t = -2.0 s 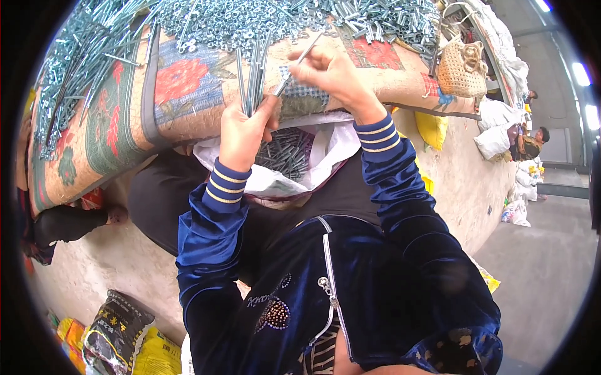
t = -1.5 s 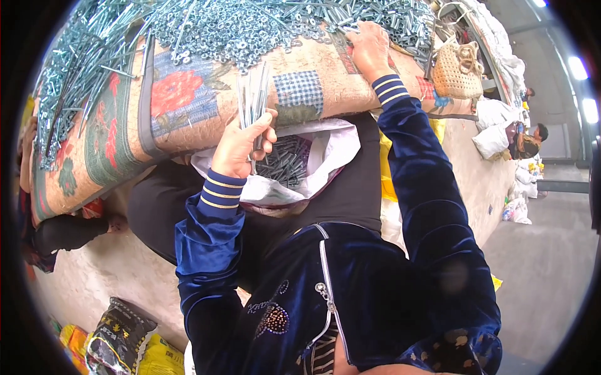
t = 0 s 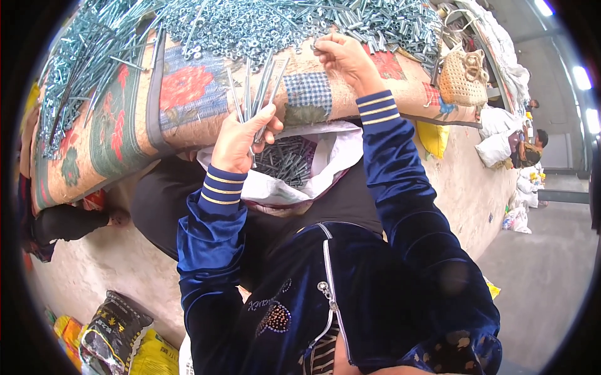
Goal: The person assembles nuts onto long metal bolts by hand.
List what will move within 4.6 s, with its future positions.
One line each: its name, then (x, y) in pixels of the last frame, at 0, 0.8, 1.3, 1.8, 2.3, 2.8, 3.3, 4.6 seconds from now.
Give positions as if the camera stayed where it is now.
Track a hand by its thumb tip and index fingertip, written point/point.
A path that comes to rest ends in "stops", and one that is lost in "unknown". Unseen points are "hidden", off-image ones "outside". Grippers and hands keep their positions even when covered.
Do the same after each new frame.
bunch of long metal bolts: (251, 100) (254, 100) (232, 93) (227, 94) (243, 93) (240, 93) (240, 94) (255, 97)
long metal bolt: (275, 89) (288, 86) (262, 75) (253, 81) (280, 90) (285, 86) (294, 75) (300, 85)
small metal nut: hidden hidden hidden hidden (305, 58) (295, 70) (285, 82) hidden
flat metal washer: (316, 47) (306, 54) (259, 92) (251, 92) (272, 103) hidden hidden hidden
left hand: (270, 107)/(272, 108) (279, 110)/(280, 107) (258, 100)/(256, 97) (247, 97)/(249, 97) (268, 108)/(265, 107) (262, 98)/(266, 104) (266, 105)/(265, 104) (271, 109)/(270, 112)
right hand: (315, 45)/(314, 46) (315, 55)/(310, 47) (290, 47)/(285, 35) (291, 58)/(287, 51) (312, 60)/(309, 54) (282, 91)/(278, 85) (288, 69)/(295, 77) (297, 94)/(296, 89)

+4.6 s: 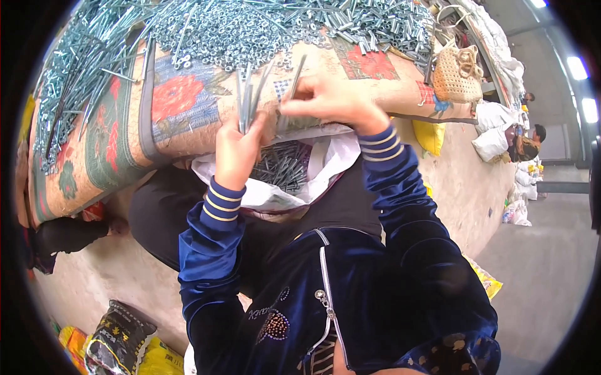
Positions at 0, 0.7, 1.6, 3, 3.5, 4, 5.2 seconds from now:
bunch of long metal bolts: (248, 103) (247, 107) (248, 111) (232, 105) (235, 104) (244, 106) (228, 98)
long metal bolt: hidden hidden hidden (254, 87) (262, 94) (274, 94) (275, 99)
short metal sleeve: hidden (320, 49) (266, 131) hidden hidden hidden (256, 124)
left hand: (264, 115)/(263, 117) (262, 111)/(266, 118) (266, 115)/(271, 118) (246, 108)/(254, 109) (252, 110)/(258, 110) (264, 112)/(270, 115) (251, 102)/(259, 105)
right hand: (289, 99)/(289, 94) (326, 52)/(319, 39) (275, 109)/(274, 109) (299, 50)/(293, 44) (297, 52)/(297, 48) (298, 60)/(292, 51) (274, 99)/(268, 95)

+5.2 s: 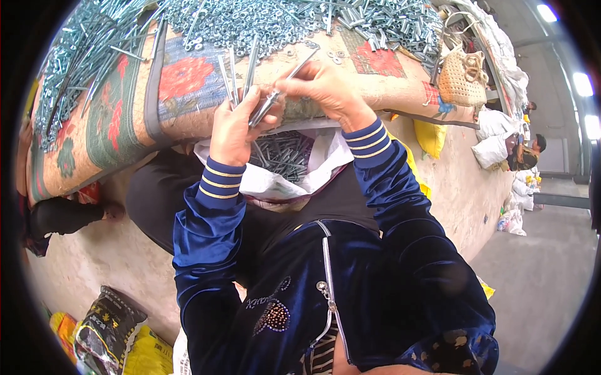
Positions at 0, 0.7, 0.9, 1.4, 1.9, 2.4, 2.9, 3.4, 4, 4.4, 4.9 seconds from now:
bunch of long metal bolts: (237, 82) (243, 85) (245, 85) (245, 87) (242, 88) (239, 90) (249, 95) (259, 98) (264, 104) (238, 95) (233, 92)
long metal bolt: (284, 86) (299, 65) (299, 66) (299, 68) (297, 67) hidden hidden hidden hidden hidden hidden
long metal bolt: hidden hidden hidden hidden hidden hidden hidden hidden (297, 101) (267, 92) (261, 88)
short metal sleeve: (263, 110) (278, 86) (278, 88) (278, 90) (274, 91) hidden hidden hidden hidden hidden hidden
short metal sleeve: hidden hidden hidden hidden hidden hidden hidden (338, 44) (308, 87) (254, 129) (252, 126)
left hand: (260, 87)/(267, 91) (268, 95)/(268, 97) (269, 96)/(268, 98) (268, 97)/(269, 103) (268, 98)/(267, 103) (252, 87)/(267, 91) (268, 114)/(273, 111) (278, 110)/(284, 111) (287, 115)/(292, 118) (261, 101)/(268, 106) (255, 99)/(261, 102)
right hand: (282, 85)/(277, 82) (296, 58)/(290, 56) (291, 52)/(291, 63) (296, 56)/(295, 62) (285, 74)/(281, 74) (270, 180)/(271, 142) (300, 75)/(308, 54) (345, 51)/(343, 43) (315, 84)/(304, 76) (305, 63)/(301, 56) (311, 38)/(311, 34)

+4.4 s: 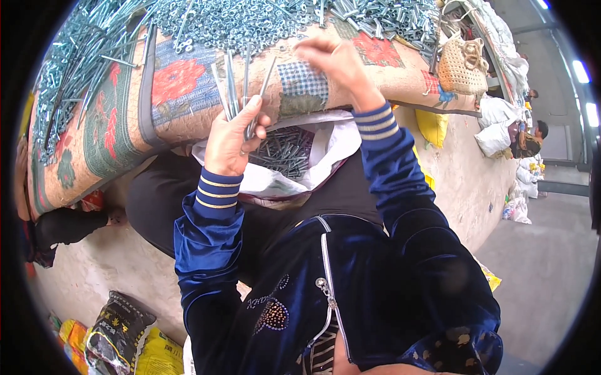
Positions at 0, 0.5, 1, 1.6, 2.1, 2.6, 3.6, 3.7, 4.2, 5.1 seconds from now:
bunch of long metal bolts: (233, 94) (229, 91) (235, 90) (224, 90) (235, 93) (251, 90) (253, 87) stops
long metal bolt: (263, 89) (257, 85) (265, 88) (257, 81) (271, 89) (292, 76) (310, 67) (304, 70) hidden hidden
short metal sleeve: (252, 127) (249, 123) (253, 125) (247, 120) (253, 124) (277, 98) (283, 89) hidden hidden hidden
flat metal washer: hidden (307, 29) (300, 40) (260, 71) hidden hidden hidden hidden hidden hidden
left hand: (257, 99)/(265, 103) (251, 96)/(258, 99) (257, 98)/(264, 102) (251, 93)/(255, 97) (259, 100)/(261, 102) (264, 99)/(274, 110) (275, 99)/(275, 101) (266, 103)/(268, 105) (266, 99)/(276, 98) (267, 94)/(279, 96)
right hand: (301, 57)/(296, 51) (306, 32)/(306, 28) (303, 40)/(304, 36) (287, 40)/(287, 33) (291, 57)/(289, 53) (288, 70)/(286, 68) (298, 67)/(294, 70) (288, 92)/(291, 91) (349, 24)/(354, 23) (294, 72)/(291, 69)

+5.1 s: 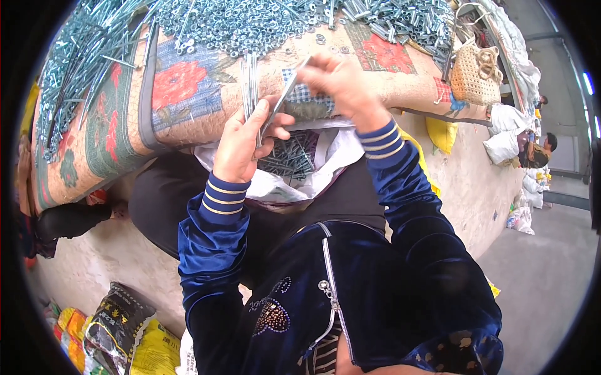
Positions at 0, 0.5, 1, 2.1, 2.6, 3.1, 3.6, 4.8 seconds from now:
bunch of long metal bolts: (251, 92) (231, 94) (223, 96) (224, 91) (226, 88) (247, 88) (276, 87) (274, 76)
long metal bolt: (284, 96) (266, 82) (256, 78) (262, 75) (260, 73) (286, 78) (313, 85) (329, 69)
left hand: (267, 103)/(280, 104) (254, 102)/(257, 105) (247, 101)/(253, 105) (254, 100)/(254, 105) (249, 98)/(251, 102) (269, 103)/(270, 107) (296, 106)/(295, 110) (297, 93)/(291, 93)
right hand: (296, 79)/(293, 74) (321, 37)/(326, 32) (296, 34)/(297, 28) (285, 45)/(279, 37) (285, 43)/(286, 43) (309, 50)/(304, 51) (338, 61)/(335, 61) (327, 55)/(320, 57)

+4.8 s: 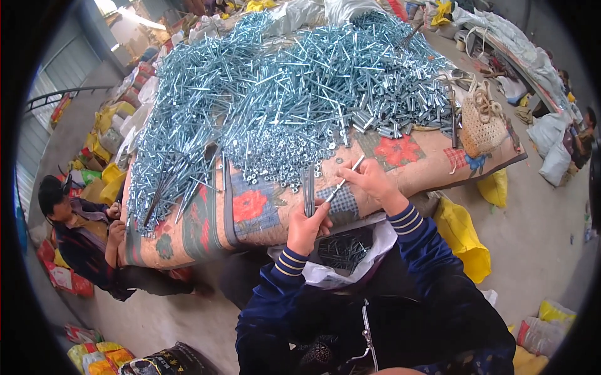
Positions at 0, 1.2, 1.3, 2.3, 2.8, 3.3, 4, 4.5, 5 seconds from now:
bunch of long metal bolts: (309, 194) (292, 201) (294, 204) (300, 201) (305, 205) (285, 203) (274, 204) (289, 206) (283, 202)
long metal bolt: (344, 181) (323, 182) (327, 185) hidden hidden hidden hidden hidden hidden
long metal bolt: hidden hidden hidden (309, 192) (318, 189) (303, 194) (291, 194) (309, 198) (302, 193)
short metal sleeve: hidden hidden hidden (336, 141) (323, 167) (299, 229) (292, 228) (296, 228) (300, 227)
flat metal washer: hidden hidden hidden hidden hidden hidden (311, 170) (319, 167) (303, 204)
left hand: (325, 204)/(324, 204) (309, 208)/(310, 208) (310, 210)/(312, 209) (308, 212)/(318, 208) (315, 215)/(323, 211) (299, 209)/(307, 210) (289, 208)/(297, 206) (303, 214)/(308, 212) (301, 210)/(307, 207)
right hand: (337, 173)/(337, 174) (315, 183)/(316, 181) (314, 187)/(315, 185) (340, 146)/(338, 140) (326, 169)/(322, 160) (342, 167)/(341, 162) (318, 170)/(317, 167) (325, 165)/(323, 165) (314, 163)/(309, 161)

